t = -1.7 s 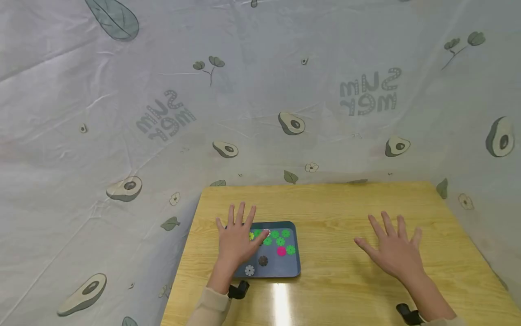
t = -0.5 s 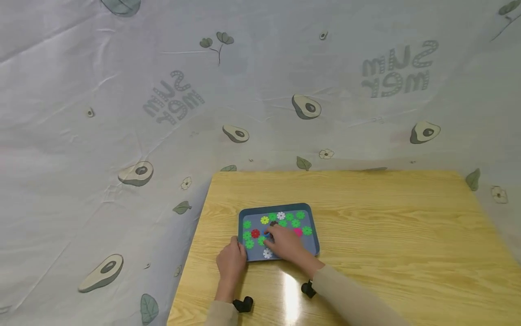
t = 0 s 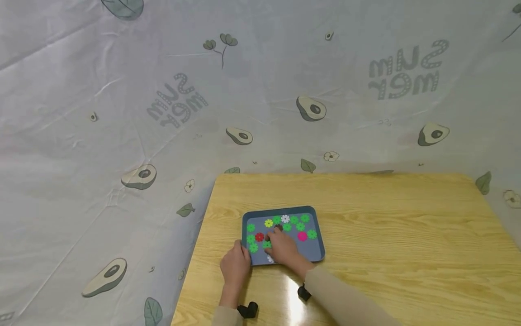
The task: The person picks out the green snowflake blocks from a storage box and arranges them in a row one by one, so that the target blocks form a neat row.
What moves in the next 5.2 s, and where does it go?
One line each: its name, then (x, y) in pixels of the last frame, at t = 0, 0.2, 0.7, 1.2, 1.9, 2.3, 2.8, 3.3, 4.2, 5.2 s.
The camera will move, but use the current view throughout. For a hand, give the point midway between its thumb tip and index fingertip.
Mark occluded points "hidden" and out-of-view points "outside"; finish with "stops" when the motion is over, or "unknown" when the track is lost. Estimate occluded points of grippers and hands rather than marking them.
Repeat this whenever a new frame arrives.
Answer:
green snowflake block: (267, 244) (267, 239) (315, 203) (329, 214) stops
green snowflake block: (253, 248) (253, 248) (253, 248) (253, 248) (253, 248) (253, 248) (253, 248) (254, 246) (257, 241) (333, 208)
right hand: (270, 245) (271, 238) (320, 203) (333, 212) (320, 209) (282, 224) (260, 246) (260, 247) (261, 241) (337, 205)

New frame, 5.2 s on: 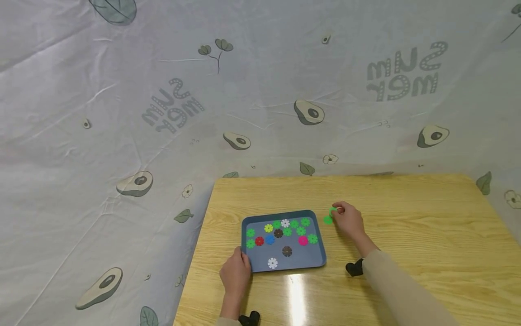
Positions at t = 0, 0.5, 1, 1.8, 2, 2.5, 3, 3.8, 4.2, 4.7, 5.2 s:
green snowflake block: (287, 232) (287, 232) (287, 232) (287, 232) (287, 232) (287, 232) (287, 232) (302, 213) (334, 208) (347, 216) (345, 219)
right hand: (337, 208) (342, 216) (340, 215) (304, 218) (294, 224) (289, 232) (288, 231) (306, 212) (338, 206) (351, 216) (351, 217)

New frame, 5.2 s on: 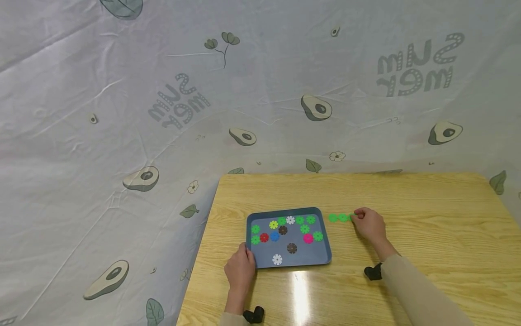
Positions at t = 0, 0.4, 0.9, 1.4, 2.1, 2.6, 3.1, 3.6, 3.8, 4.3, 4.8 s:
green snowflake block: (304, 228) (304, 228) (304, 228) (303, 227) (303, 228) (307, 221) (338, 207) (368, 213) (366, 216) stops
right hand: (357, 215) (345, 209) (311, 215) (307, 227) (310, 230) (309, 221) (344, 206) (373, 211) (371, 214) (368, 214) (338, 210)

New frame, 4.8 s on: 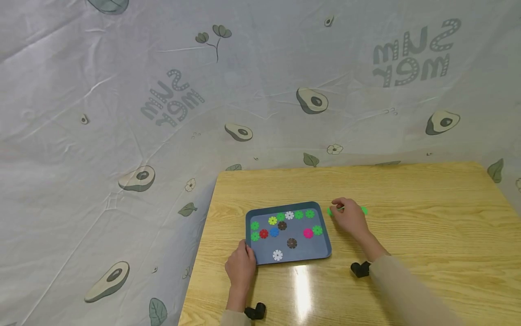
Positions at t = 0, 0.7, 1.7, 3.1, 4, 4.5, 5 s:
green snowflake block: (299, 215) (298, 214) (300, 216) (355, 194) (374, 210) stops
right hand: (337, 205) (303, 214) (305, 218) (360, 193) (377, 208) (364, 207) (305, 213)

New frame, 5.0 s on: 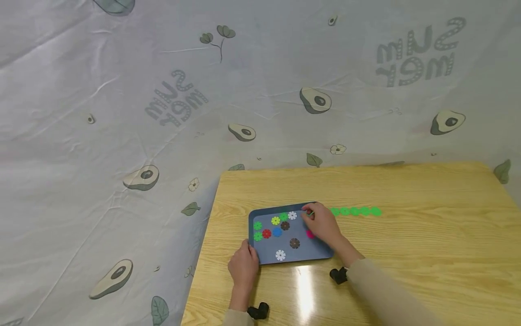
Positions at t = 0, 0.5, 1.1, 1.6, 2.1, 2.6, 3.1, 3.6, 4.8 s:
green snowflake block: (258, 236) (258, 236) (258, 236) (259, 239) (274, 220) (334, 198) (390, 205) (387, 210) (388, 210)
right hand: (307, 213) (270, 233) (263, 237) (264, 238) (279, 219) (341, 197) (395, 203) (395, 208) (299, 210)

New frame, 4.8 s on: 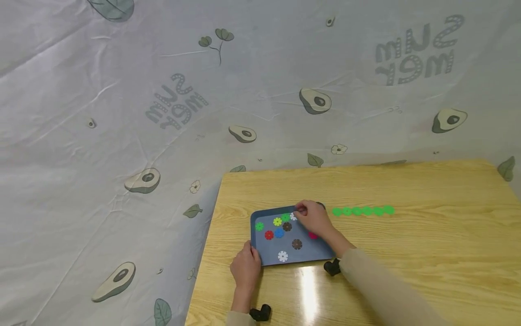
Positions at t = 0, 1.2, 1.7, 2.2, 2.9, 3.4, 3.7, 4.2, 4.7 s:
green snowflake block: (260, 226) (261, 228) (262, 225) (275, 208) (352, 192) (404, 206) (400, 207) stops
right hand: (301, 210) (266, 227) (264, 226) (277, 209) (357, 188) (411, 202) (407, 205) (385, 203) (318, 207)

